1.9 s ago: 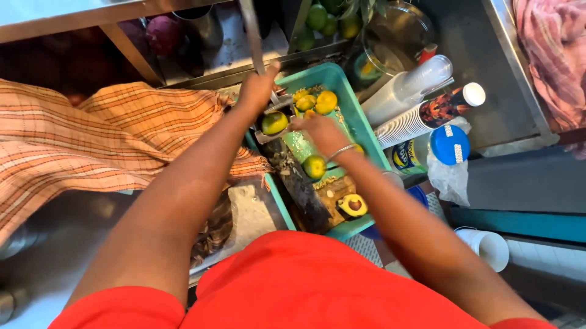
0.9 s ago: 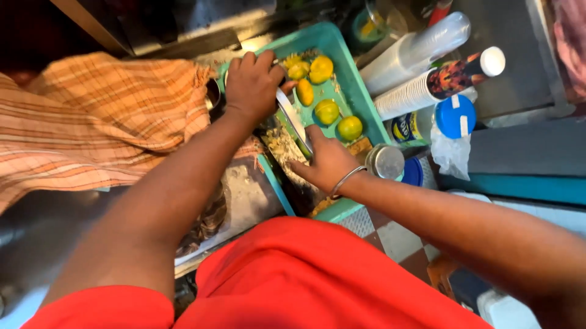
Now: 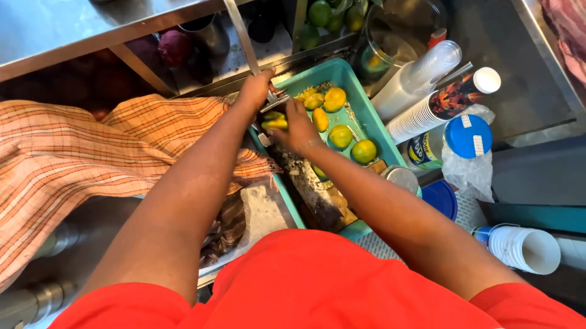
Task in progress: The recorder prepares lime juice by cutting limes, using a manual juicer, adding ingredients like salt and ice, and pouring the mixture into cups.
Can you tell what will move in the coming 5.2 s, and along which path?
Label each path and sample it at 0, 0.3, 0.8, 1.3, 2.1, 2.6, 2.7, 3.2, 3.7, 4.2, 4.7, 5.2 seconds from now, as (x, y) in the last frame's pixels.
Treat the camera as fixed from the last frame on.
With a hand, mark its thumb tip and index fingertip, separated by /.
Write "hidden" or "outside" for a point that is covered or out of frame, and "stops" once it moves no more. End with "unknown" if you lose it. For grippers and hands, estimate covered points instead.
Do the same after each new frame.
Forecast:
metal lever citrus press: (271, 105) (276, 117) (277, 119) (272, 111) (277, 117) (279, 123) (281, 120) (271, 103) (274, 109) (277, 115) (281, 119) (283, 124)
green-yellow lime half: (274, 122) (325, 115) (345, 115) stops
green-yellow lime half: (320, 171) (320, 171) (322, 170) (272, 123) hidden hidden hidden (274, 114) (296, 127) (315, 123) hidden hidden
yellow-green lime half: hidden hidden hidden (289, 134) (290, 177) (299, 171) (324, 140) (285, 143) (308, 154) (277, 124) hidden hidden
left hand: (273, 69)/(274, 89) (275, 68)/(276, 86) (275, 71)/(275, 91) (273, 72)/(277, 89) (288, 106)/(283, 104) (297, 114)/(285, 105) (300, 114)/(285, 104) (276, 63)/(276, 90) (273, 62)/(276, 90) (279, 69)/(273, 89) (293, 106)/(285, 102) (298, 114)/(286, 104)
right hand: (271, 132)/(284, 101) (328, 130)/(339, 116) (330, 178)/(321, 156) (275, 136)/(289, 113) (302, 195)/(274, 174) (297, 181)/(298, 157) (317, 145)/(324, 128) (269, 133)/(279, 114) (298, 131)/(298, 117) (312, 117)/(305, 108) (312, 169)/(318, 153) (299, 175)/(309, 154)

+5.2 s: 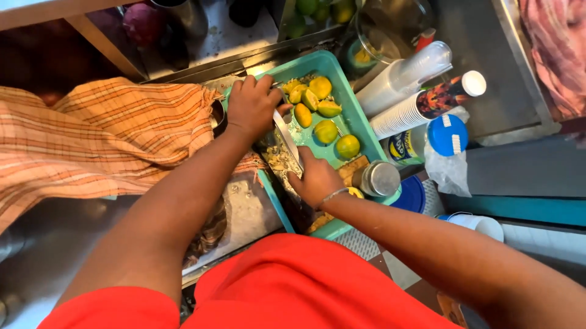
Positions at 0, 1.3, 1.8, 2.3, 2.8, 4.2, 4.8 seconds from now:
metal lever citrus press: (273, 119) (284, 126) (277, 122) (269, 116) (270, 113) (262, 98) (263, 105)
yellow-green lime half: hidden hidden hidden hidden hidden (286, 102) (313, 109)
green-yellow cut lime: (325, 132) (325, 132) (325, 132) (325, 132) (325, 132) (325, 132) (306, 141)
left hand: (289, 108)/(276, 97) (297, 117)/(284, 102) (291, 112)/(277, 100) (284, 108)/(270, 97) (286, 105)/(271, 95) (265, 41)/(265, 68) (262, 44)/(262, 76)
right hand: (291, 173)/(300, 151) (288, 179)/(300, 157) (283, 176)/(297, 155) (278, 170)/(288, 152) (344, 225)/(346, 233) (292, 103)/(299, 90) (303, 152)/(311, 130)

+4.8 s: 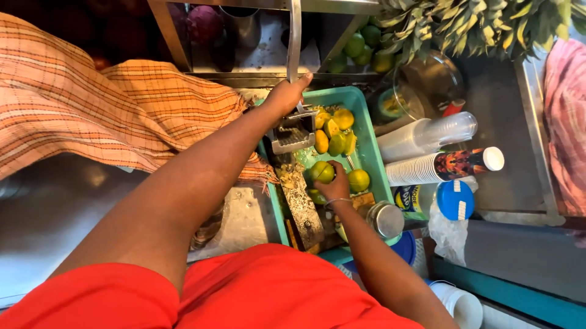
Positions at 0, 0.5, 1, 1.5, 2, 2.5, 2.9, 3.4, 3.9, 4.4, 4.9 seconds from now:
metal lever citrus press: (293, 128) (296, 114) (295, 118) (301, 135) (299, 140) (305, 127) (299, 128) (301, 135) (298, 136) (293, 131) (290, 121)
green-yellow cut lime: (321, 172) (302, 133) (291, 134) hidden hidden hidden hidden hidden hidden hidden (291, 126)
yellow-green lime half: hidden hidden (303, 162) (326, 158) (287, 210) (331, 169) hidden hidden hidden hidden hidden
left hand: (310, 75)/(300, 102) (311, 73)/(305, 96) (310, 76)/(299, 93) (309, 126)/(307, 120) (312, 138)/(303, 125) (319, 113)/(304, 117) (315, 117)/(303, 106) (316, 129)/(303, 116) (315, 128)/(304, 119) (316, 95)/(302, 112) (308, 76)/(298, 101)
right hand: (316, 181)/(328, 163) (316, 130)/(303, 127) (297, 151)/(300, 136) (316, 172)/(311, 144) (292, 230)/(281, 217) (344, 168)/(337, 154) (371, 70)/(345, 76) (325, 192)/(330, 183) (304, 195)/(312, 181) (324, 155)/(318, 149) (290, 138)/(304, 118)

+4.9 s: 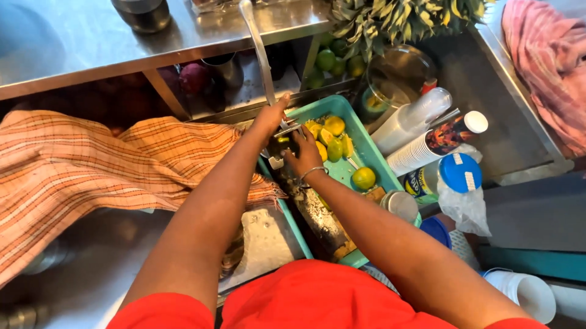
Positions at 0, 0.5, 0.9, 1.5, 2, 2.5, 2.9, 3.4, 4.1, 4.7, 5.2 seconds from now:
metal lever citrus press: (282, 137) (282, 132) (280, 131) (287, 144) (286, 144) (287, 143) (284, 135) (294, 143) (295, 148) (300, 139) (296, 145)
green-yellow cut lime: (284, 142) (280, 142) (281, 146) (328, 171) stops
green-yellow cut lime: (363, 178) (363, 178) (363, 178) (357, 173) (351, 188) (344, 171) (285, 150) hidden hidden hidden hidden
yellow-green lime half: hidden hidden hidden hidden hidden hidden (296, 156) (360, 106) (315, 187) hidden hidden
left hand: (287, 94)/(284, 118) (288, 94)/(284, 117) (283, 94)/(283, 116) (284, 94)/(283, 116) (285, 95)/(286, 119) (285, 94)/(286, 115) (283, 96)/(284, 115) (298, 125)/(294, 130) (304, 143)/(294, 133) (304, 133)/(295, 126) (307, 138)/(294, 131)
right hand: (284, 152)/(292, 132) (280, 160)/(289, 130) (273, 159)/(285, 133) (344, 179)/(358, 160) (353, 193)/(344, 174) (332, 180)/(350, 166) (279, 161)/(289, 144) (354, 100)/(346, 93) (309, 200)/(305, 177) (336, 59)/(311, 84) (309, 194)/(319, 169)

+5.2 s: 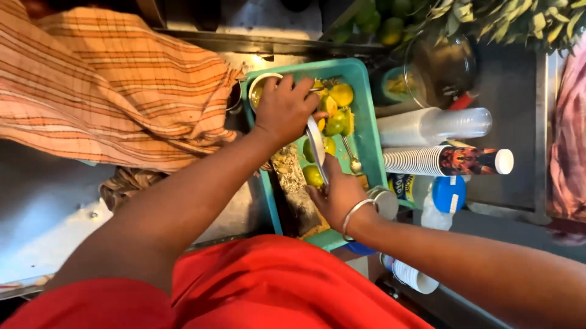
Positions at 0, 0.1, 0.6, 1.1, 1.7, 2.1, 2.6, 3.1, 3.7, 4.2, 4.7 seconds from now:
metal lever citrus press: (306, 122) (304, 119) (289, 113) (289, 94) (289, 107) (289, 107) (292, 94) (287, 98) (308, 120) (305, 127) (291, 109)
green-yellow cut lime: (320, 149) (320, 149) (320, 149) (316, 145) (311, 141) (306, 137) (316, 129) (301, 136) hidden hidden (383, 213)
yellow-green lime half: hidden hidden hidden (287, 111) (321, 94) hidden hidden hidden hidden hidden hidden
yellow-green lime half: hidden hidden hidden hidden hidden hidden hidden (304, 139) (327, 175) (308, 195) (312, 152)
left hand: (321, 117)/(307, 102) (322, 116)/(308, 102) (316, 66)/(302, 79) (308, 50)/(298, 73) (309, 48)/(297, 75) (309, 48)/(298, 75) (309, 46)/(298, 70) (309, 49)/(298, 72) (314, 109)/(315, 103) (325, 122)/(315, 108) (320, 57)/(304, 83)
right hand: (307, 189)/(325, 161) (304, 189)/(321, 159) (307, 135)/(314, 112) (278, 121)/(302, 94) (310, 126)/(317, 99) (304, 156)/(307, 128) (300, 134)/(324, 116) (295, 140)/(307, 124) (323, 194)/(313, 162) (305, 210)/(299, 192) (311, 135)/(318, 113)

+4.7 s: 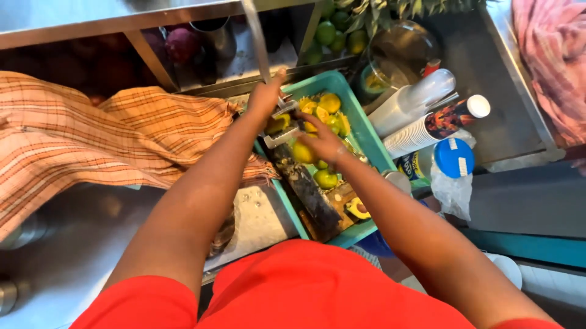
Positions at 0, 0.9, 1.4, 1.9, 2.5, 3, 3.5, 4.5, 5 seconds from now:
metal lever citrus press: (278, 121) (278, 121) (287, 120) (288, 125) (273, 106) (276, 103) (276, 124) stops
yellow-green lime half: (304, 151) (310, 146) hidden hidden (272, 119) (291, 122) hidden hidden hidden
orange striped cloth: (105, 137) (105, 137) (105, 137) (105, 137) (105, 137) (105, 137) (55, 154) outside outside
dark brown checked rag: (223, 233) (223, 233) (223, 233) (223, 233) (223, 233) (223, 233) (223, 233) (212, 217) (243, 218)
left hand: (285, 73)/(282, 97) (279, 69)/(280, 90) (293, 108)/(288, 106) (303, 119)/(289, 110) (278, 64)/(279, 88) (263, 60)/(280, 88) (230, 164)/(232, 151) (216, 199)/(205, 200) (162, 156)/(156, 159)
right hand: (298, 136)/(301, 118) (312, 148)/(315, 124) (335, 109)/(311, 94) (309, 179)/(317, 160) (275, 124)/(283, 107) (290, 128)/(299, 108) (297, 209)/(299, 174) (307, 224)/(302, 208) (311, 231)/(304, 225)

